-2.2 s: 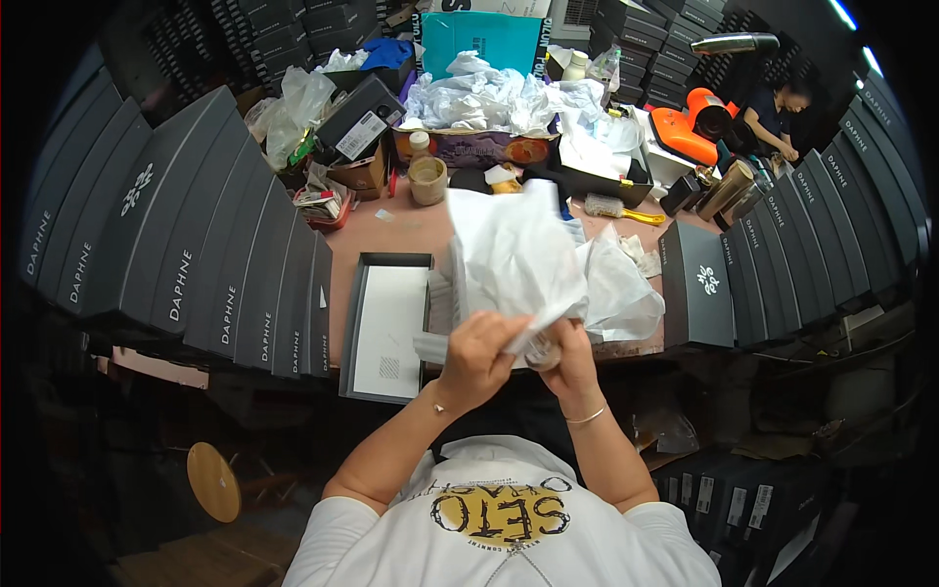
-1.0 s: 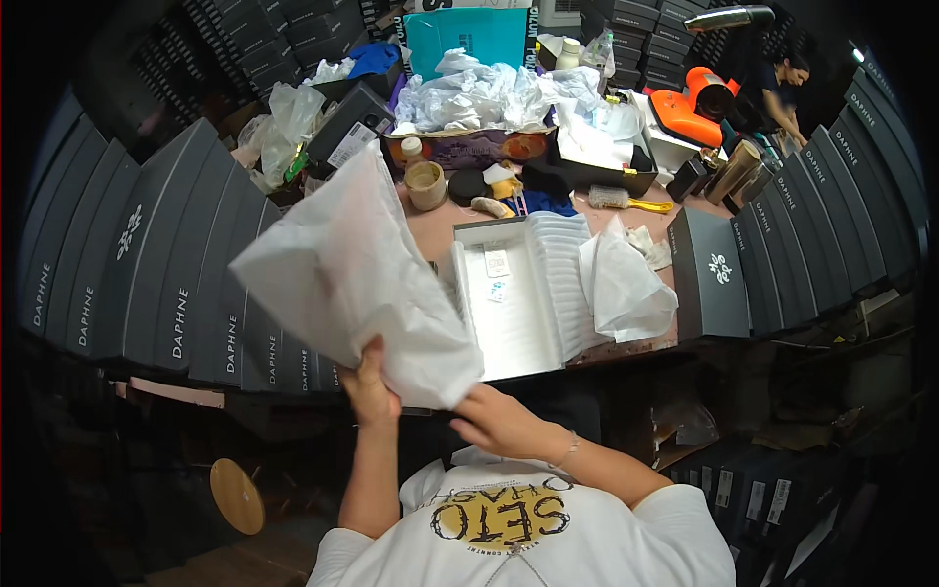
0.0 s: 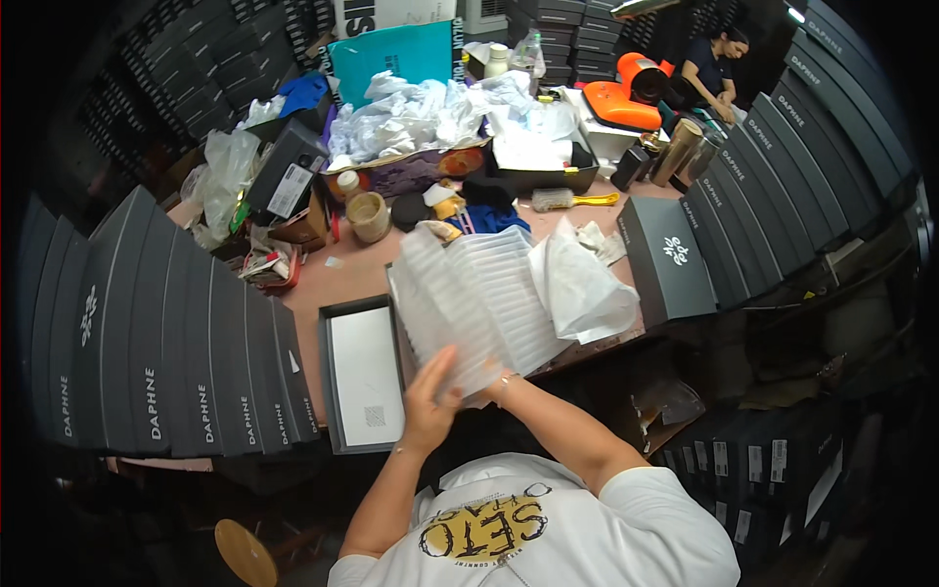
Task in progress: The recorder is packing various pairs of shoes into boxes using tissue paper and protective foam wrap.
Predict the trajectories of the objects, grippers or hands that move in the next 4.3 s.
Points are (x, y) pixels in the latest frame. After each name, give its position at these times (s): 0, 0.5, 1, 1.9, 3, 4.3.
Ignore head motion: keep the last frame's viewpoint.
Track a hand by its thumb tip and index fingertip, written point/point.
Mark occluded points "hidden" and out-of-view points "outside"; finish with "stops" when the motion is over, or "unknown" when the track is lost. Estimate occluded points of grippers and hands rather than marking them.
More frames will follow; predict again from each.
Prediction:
shoe wrapped in white tissue bag: (582, 288) (586, 284) (526, 226) (470, 331) hidden hidden
dark grey shoebox lid with logo: (364, 374) (364, 374) (364, 374) (364, 374) (313, 338) (690, 245)
white ribbed foam sheet: (477, 308) (492, 312) (455, 315) (455, 315) (445, 335) hidden
left hand: (443, 378)/(438, 350) (466, 357)/(456, 330) (476, 307)/(497, 295) (435, 295)/(438, 291) (325, 402)/(335, 390) (438, 450)/(349, 414)
right hand: (453, 369)/(445, 340) (627, 270)/(622, 252) (510, 306)/(483, 298) (483, 357)/(474, 310) (433, 355)/(419, 296) (654, 192)/(648, 164)

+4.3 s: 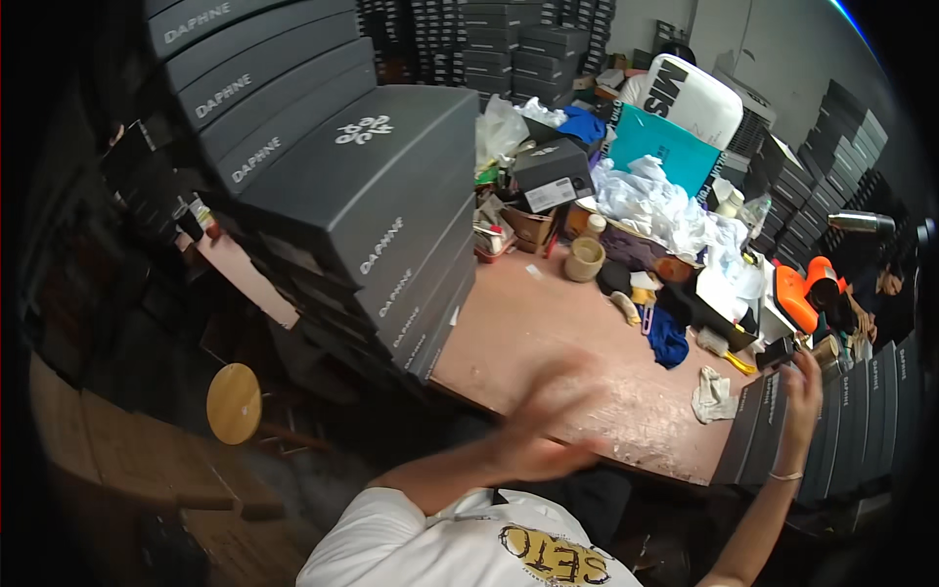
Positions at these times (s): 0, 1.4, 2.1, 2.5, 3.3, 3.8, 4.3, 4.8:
dark grey shoebox base: hidden (617, 442) (626, 376) (629, 374) (618, 385) stops
dark grey shoebox lid with logo: (359, 150) (629, 361) (561, 356) stops
white ribbed foam sheet: hidden hidden (652, 341) (652, 341) (632, 400) (641, 398) stops
white tissue shoe bag: hidden hidden hidden hidden (608, 371) (615, 377) (540, 394) (533, 335)
left hand: (604, 446)/(594, 377) (561, 370)/(557, 353) (569, 394)/(569, 360) (572, 384)/(576, 358) (584, 447)/(593, 429) (576, 386)/(597, 390) (502, 377)/(506, 374) (501, 344)/(498, 311)
right hand: (793, 372)/(800, 350) (655, 367)/(648, 358) (634, 397)/(639, 384) (636, 395)/(642, 381) (606, 386)/(615, 355) (615, 412)/(619, 396) (626, 392)/(632, 363) (673, 399)/(671, 386)

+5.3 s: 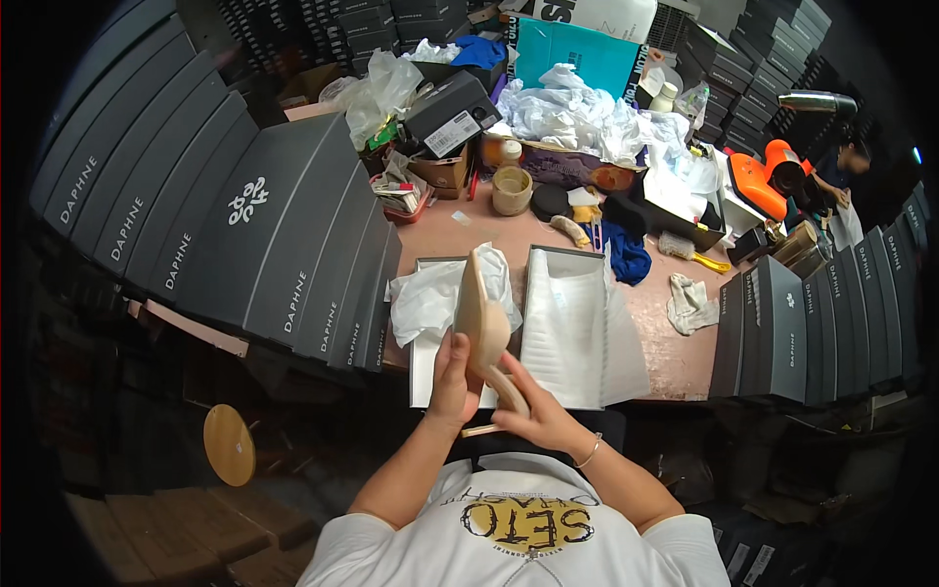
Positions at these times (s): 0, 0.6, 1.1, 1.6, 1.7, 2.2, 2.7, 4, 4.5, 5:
beige high-heeled mule: (484, 338) (604, 331) (593, 345) (577, 352) (554, 380) (469, 318) (496, 314) (516, 291) (510, 301) (559, 230)
white tissue shoe bag: (443, 296) (463, 305) (455, 295) (461, 306) (444, 301) (463, 301) (493, 307) (505, 288) (502, 298) (558, 246)
left hand: (450, 334)/(475, 319) (485, 252)/(465, 259) (439, 282)/(438, 273) (456, 295)/(475, 264) (454, 296)/(470, 262) (468, 384)/(492, 373) (508, 404)/(520, 399) (525, 438)/(520, 441) (510, 397)/(522, 375) (546, 294)/(553, 262)
right hand: (498, 421)/(502, 354) (627, 360)/(591, 351) (620, 359)/(583, 348) (616, 374)/(572, 363) (613, 407)/(555, 396) (481, 356)/(474, 335) (507, 353)/(496, 332) (514, 352)/(514, 321) (492, 356)/(510, 318) (510, 318)/(514, 277)

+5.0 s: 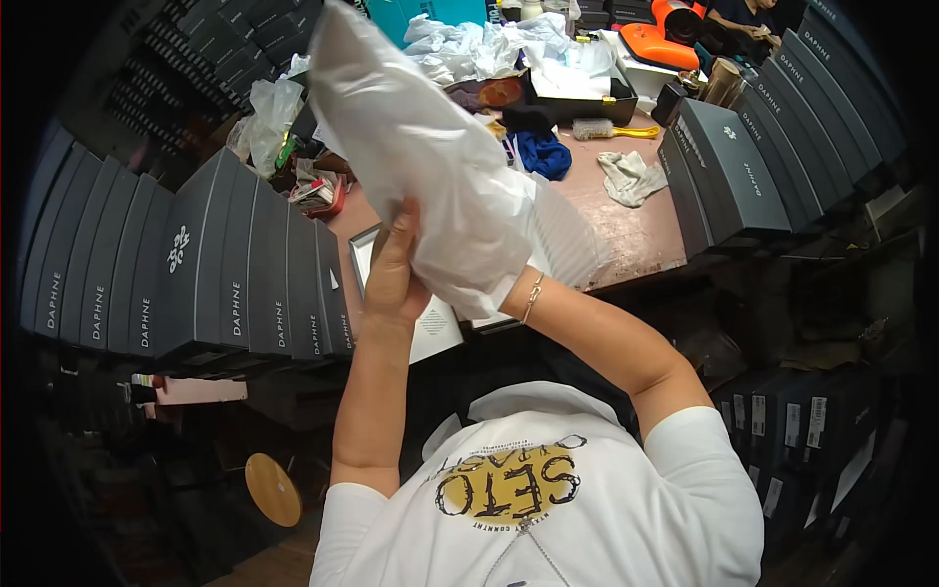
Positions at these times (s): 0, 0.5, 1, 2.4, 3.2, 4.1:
white ribbed foam sheet: (558, 242) (558, 242) (558, 242) (511, 264) (486, 306) (368, 263)
beige high-heeled mule: (408, 147) (457, 195) (505, 223) (486, 214) (638, 182) (621, 164)
white tissue shoe bag: (418, 161) (447, 202) (503, 225) (483, 215) (638, 182) (621, 164)
left hand: (406, 202)/(424, 178) (403, 213)/(397, 167) (452, 254)/(442, 234) (517, 311)/(505, 282) (460, 332)/(460, 313) (389, 240)/(375, 223)
right hand: (412, 246)/(399, 209) (522, 255)/(511, 213) (554, 263)/(560, 248) (518, 207)/(513, 185) (646, 156)/(638, 146) (505, 248)/(501, 231)

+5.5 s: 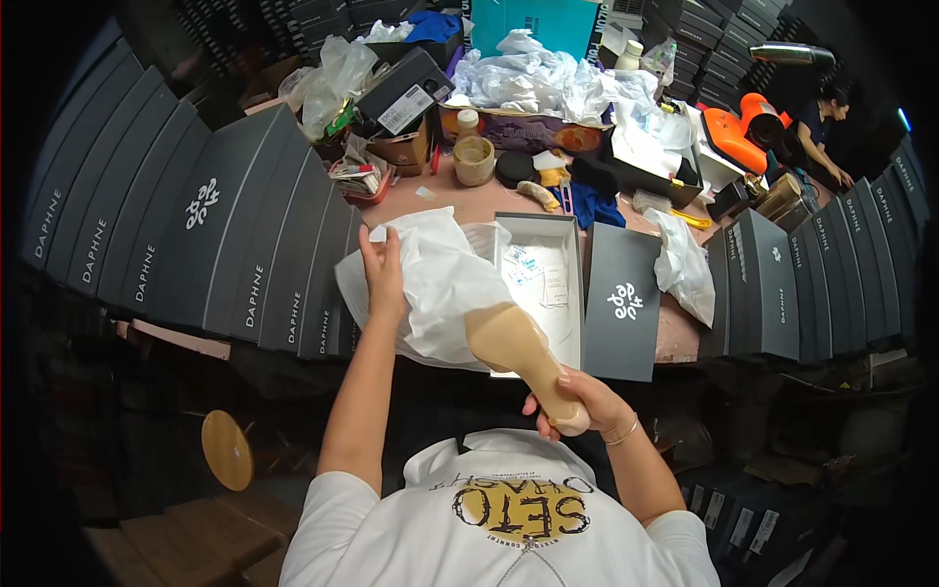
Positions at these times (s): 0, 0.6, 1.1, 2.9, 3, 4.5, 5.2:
beige high-heeled mule: (525, 362) (517, 363) (514, 337) (430, 348) (430, 347) (466, 351) (437, 369)
white tissue shoe bag: (437, 286) (416, 269) (414, 260) (435, 269) stops
left hand: (395, 235)/(383, 225) (419, 329)/(424, 299) (445, 299)/(451, 268) (407, 306)/(426, 298) (407, 307)/(427, 298) (401, 305)/(413, 288) (420, 297)/(435, 288)
right hand: (560, 378)/(527, 380) (553, 362)/(514, 380) (566, 340)/(519, 356) (480, 397)/(470, 386) (480, 394)/(471, 385) (510, 407)/(509, 357) (475, 447)/(472, 401)

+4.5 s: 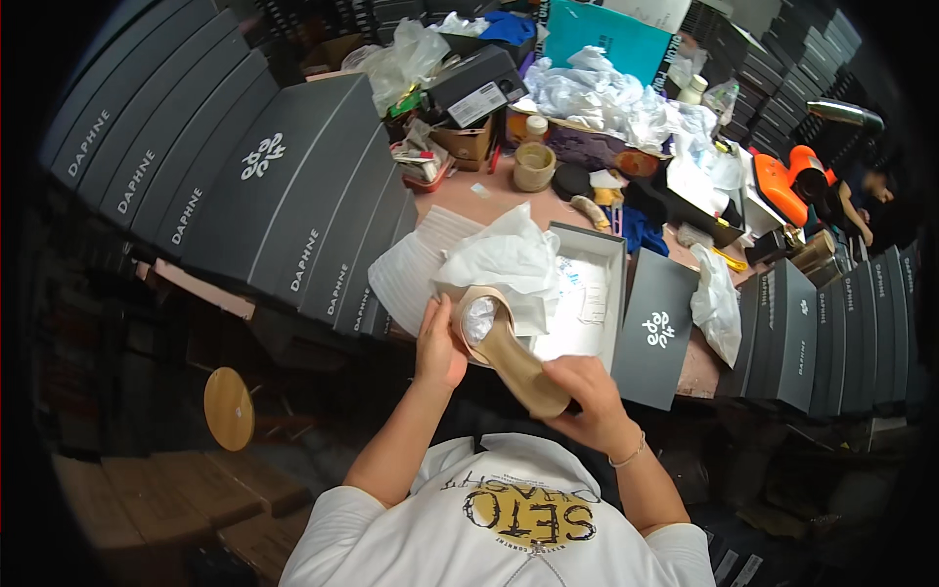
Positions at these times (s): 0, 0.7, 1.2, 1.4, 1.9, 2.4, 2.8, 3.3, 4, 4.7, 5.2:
white ribbed foam sheet: (425, 276) (425, 276) (425, 276) (425, 276) (425, 276) (425, 276) (425, 276) (425, 276) (475, 295) (578, 308) (592, 311)
beige high-heeled mule: (506, 352) (474, 366) (550, 380) (548, 341) (541, 302) (560, 308) (438, 282) (725, 374) (658, 324) (810, 352) (561, 298)
white tissue shoe bag: (503, 264) (503, 264) (501, 258) (533, 284) (535, 316) (566, 327) (466, 298) (716, 380) (651, 332) (800, 358) (564, 304)
left hand: (447, 297)/(460, 283) (466, 292)/(483, 286) (489, 308)/(496, 288) (498, 348)/(513, 327) (523, 388)/(528, 376) (553, 450)/(574, 441) (431, 338)/(444, 320) (595, 334)/(601, 320) (584, 358)/(590, 315) (576, 327)/(588, 300) (491, 331)/(497, 334)
right hand: (541, 414)/(552, 365) (500, 449)/(506, 403) (569, 412)/(545, 373) (557, 325)/(542, 313) (545, 311)/(534, 291) (532, 316)/(536, 286) (455, 393)/(447, 350) (723, 382)/(713, 364) (661, 340)/(652, 318) (763, 386)/(776, 342) (546, 331)/(555, 309)

